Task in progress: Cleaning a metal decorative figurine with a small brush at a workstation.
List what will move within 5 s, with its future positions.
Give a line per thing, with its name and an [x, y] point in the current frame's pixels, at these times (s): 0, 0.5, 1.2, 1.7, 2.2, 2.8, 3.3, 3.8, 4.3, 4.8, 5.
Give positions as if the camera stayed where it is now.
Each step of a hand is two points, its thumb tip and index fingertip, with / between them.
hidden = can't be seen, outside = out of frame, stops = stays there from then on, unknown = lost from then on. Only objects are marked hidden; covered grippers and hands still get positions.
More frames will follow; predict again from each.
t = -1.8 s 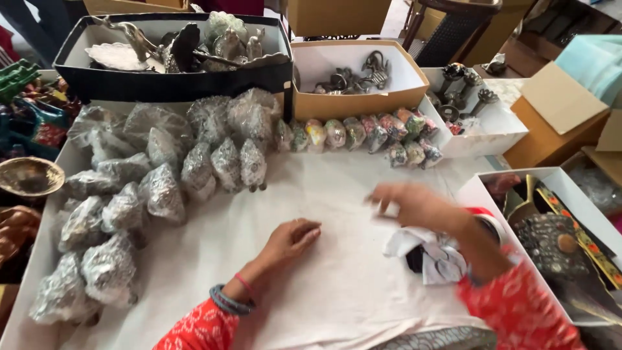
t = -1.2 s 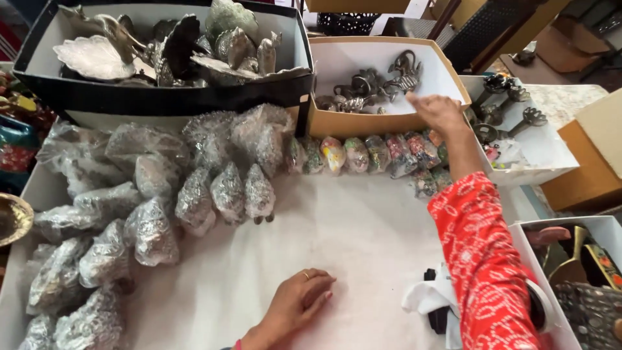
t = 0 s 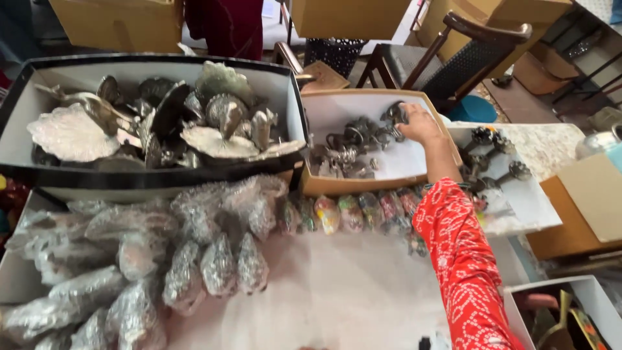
silver metal lion figurine: [344, 161] [344, 161] [423, 176] outside outside outside outside outside outside outside outside
small black brush: [425, 343] [425, 343] [425, 343] [425, 343] [425, 343] [425, 343] [425, 343] outside [395, 339] outside [343, 336]
right hand: [397, 127]/[403, 107] [376, 139]/[364, 133] [439, 175]/[438, 175] outside/[428, 349] outside outside outside outside outside outside outside

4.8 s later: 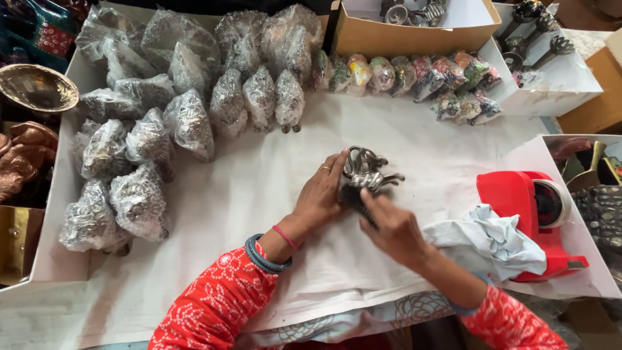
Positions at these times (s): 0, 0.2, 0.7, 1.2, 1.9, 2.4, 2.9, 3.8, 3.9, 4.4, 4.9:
silver metal lion figurine: [365, 173] [360, 168] [366, 175] [379, 185] [372, 190] [371, 190] [370, 189] [373, 183] [375, 183] [374, 187] [373, 192]
small black brush: [359, 202] [370, 173] [423, 171] [429, 173] [404, 171] [400, 178] [415, 202] [411, 170] [420, 178] [405, 162] [413, 179]
left hand: [349, 199]/[344, 147] [353, 197]/[349, 151] [342, 175]/[343, 143] [357, 195]/[372, 163] [361, 204]/[365, 171] [362, 202]/[365, 172] [363, 202]/[365, 170] stops
right hand: [363, 213]/[367, 186] [371, 187]/[378, 161] [410, 173]/[419, 155] [406, 180]/[411, 158] [393, 187]/[394, 162] [393, 190]/[393, 163] [406, 215]/[405, 187] [394, 183]/[399, 160] [405, 191]/[408, 168] [389, 174]/[389, 152] [397, 195]/[393, 169]

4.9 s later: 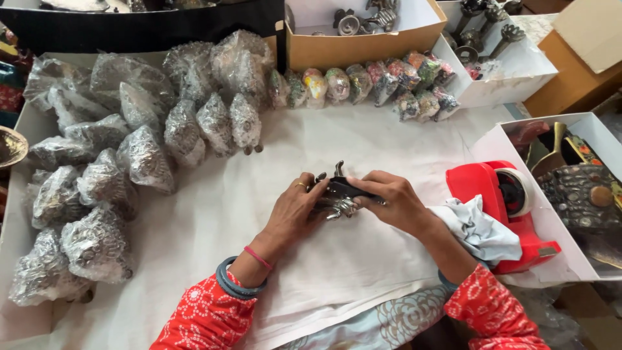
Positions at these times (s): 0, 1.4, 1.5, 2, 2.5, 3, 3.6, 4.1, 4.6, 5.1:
silver metal lion figurine: [338, 203] [315, 181] [315, 181] [316, 179] [316, 181] [315, 172] [313, 174] [320, 182] [326, 176] [327, 179]
small black brush: [351, 191] [353, 171] [337, 170] [346, 170] [343, 177] [356, 215] [341, 172] [354, 182] [332, 211] [341, 208]
left hand: [328, 214]/[329, 179] [321, 196]/[320, 179] [320, 196]/[319, 181] [319, 197]/[319, 180] [320, 197]/[319, 181] [317, 192]/[317, 178] [319, 192]/[318, 180] [322, 198]/[320, 182] [327, 197]/[322, 184] [329, 198]/[325, 183]
right hand: [360, 203]/[350, 179] [368, 181]/[358, 156] [353, 181]/[342, 155] [345, 185]/[349, 156] [343, 192]/[351, 156] [363, 224]/[363, 194] [340, 188]/[350, 158] [354, 196]/[359, 170] [331, 219]/[334, 191] [343, 218]/[343, 190]

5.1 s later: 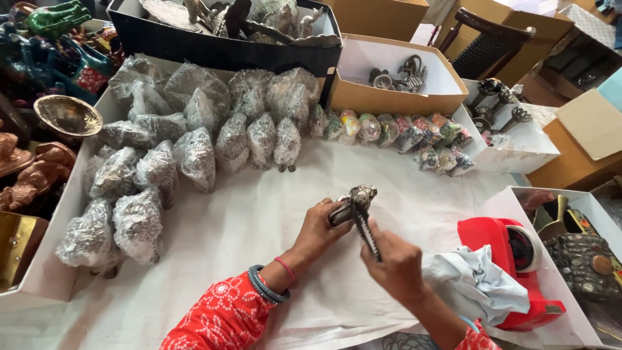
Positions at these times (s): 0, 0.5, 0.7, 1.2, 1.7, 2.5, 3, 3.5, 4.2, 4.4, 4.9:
silver metal lion figurine: [353, 205] [350, 213] [348, 212] [345, 196] [342, 196] [343, 194] [342, 196] [346, 198] [348, 206] stops
small black brush: [365, 231] [364, 201] [353, 194] [382, 206] [358, 215] [373, 207] [372, 200] [374, 213] [392, 208] [382, 207] [379, 203]
left hand: [352, 223]/[350, 209] [353, 225]/[347, 214] [351, 226]/[342, 219] [347, 215]/[343, 210] [345, 223]/[340, 212] [348, 220]/[343, 207] [347, 221]/[345, 209] [350, 223]/[347, 208] stops
right hand: [364, 242]/[370, 215] [371, 222]/[372, 195] [361, 220]/[363, 195] [389, 219]/[395, 196] [372, 215]/[372, 198] [370, 221]/[385, 194] [373, 216]/[382, 188] [380, 217]/[372, 206] [384, 227]/[399, 198] [379, 222]/[391, 201] [378, 215]/[388, 197]

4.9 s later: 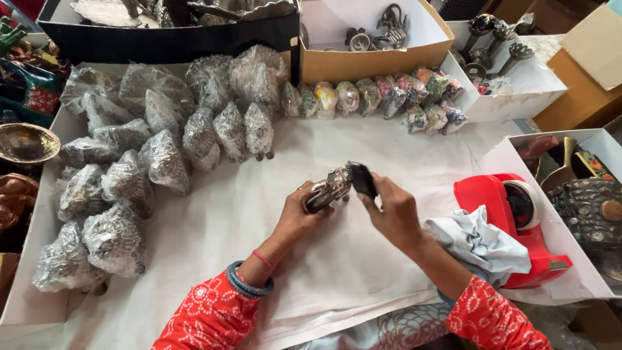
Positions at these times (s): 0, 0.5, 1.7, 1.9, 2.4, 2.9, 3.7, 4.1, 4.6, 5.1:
small black brush: [362, 180] [365, 188] [352, 179] [348, 193] [366, 170] [356, 199] [382, 177] [370, 191] [366, 191] [361, 186]
right hand: [362, 194]/[371, 173] [367, 196]/[373, 169] [362, 191]/[345, 176] [356, 196]/[339, 181] [364, 185]/[372, 166] [356, 206]/[351, 196] [382, 188]/[379, 177] [366, 201]/[364, 194] [361, 203]/[370, 185] [367, 199]/[366, 177]

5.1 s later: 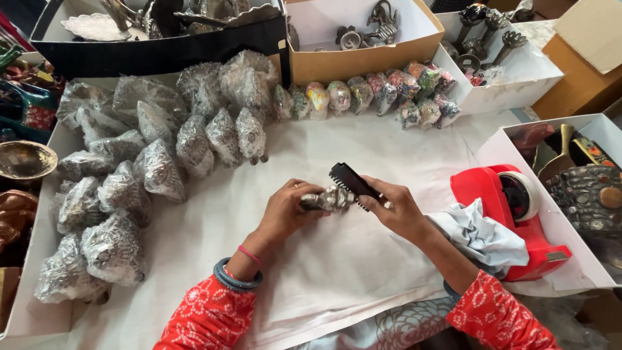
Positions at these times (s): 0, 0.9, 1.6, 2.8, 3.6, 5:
silver metal lion figurine: [328, 199] [330, 197] [329, 196] [329, 193] [332, 186] [330, 192]
small black brush: [355, 185] [354, 188] [348, 189] [337, 178] [359, 193] [350, 183]
left hand: [326, 215]/[326, 189] [339, 218]/[322, 164] [335, 218]/[306, 157] [330, 214]/[309, 158] [326, 205]/[312, 160] [320, 209]/[316, 167]
right hand: [361, 198]/[360, 176] [357, 204]/[352, 183] [357, 202]/[350, 172] [343, 190]/[345, 163] [369, 198]/[363, 180] [356, 200]/[349, 178]

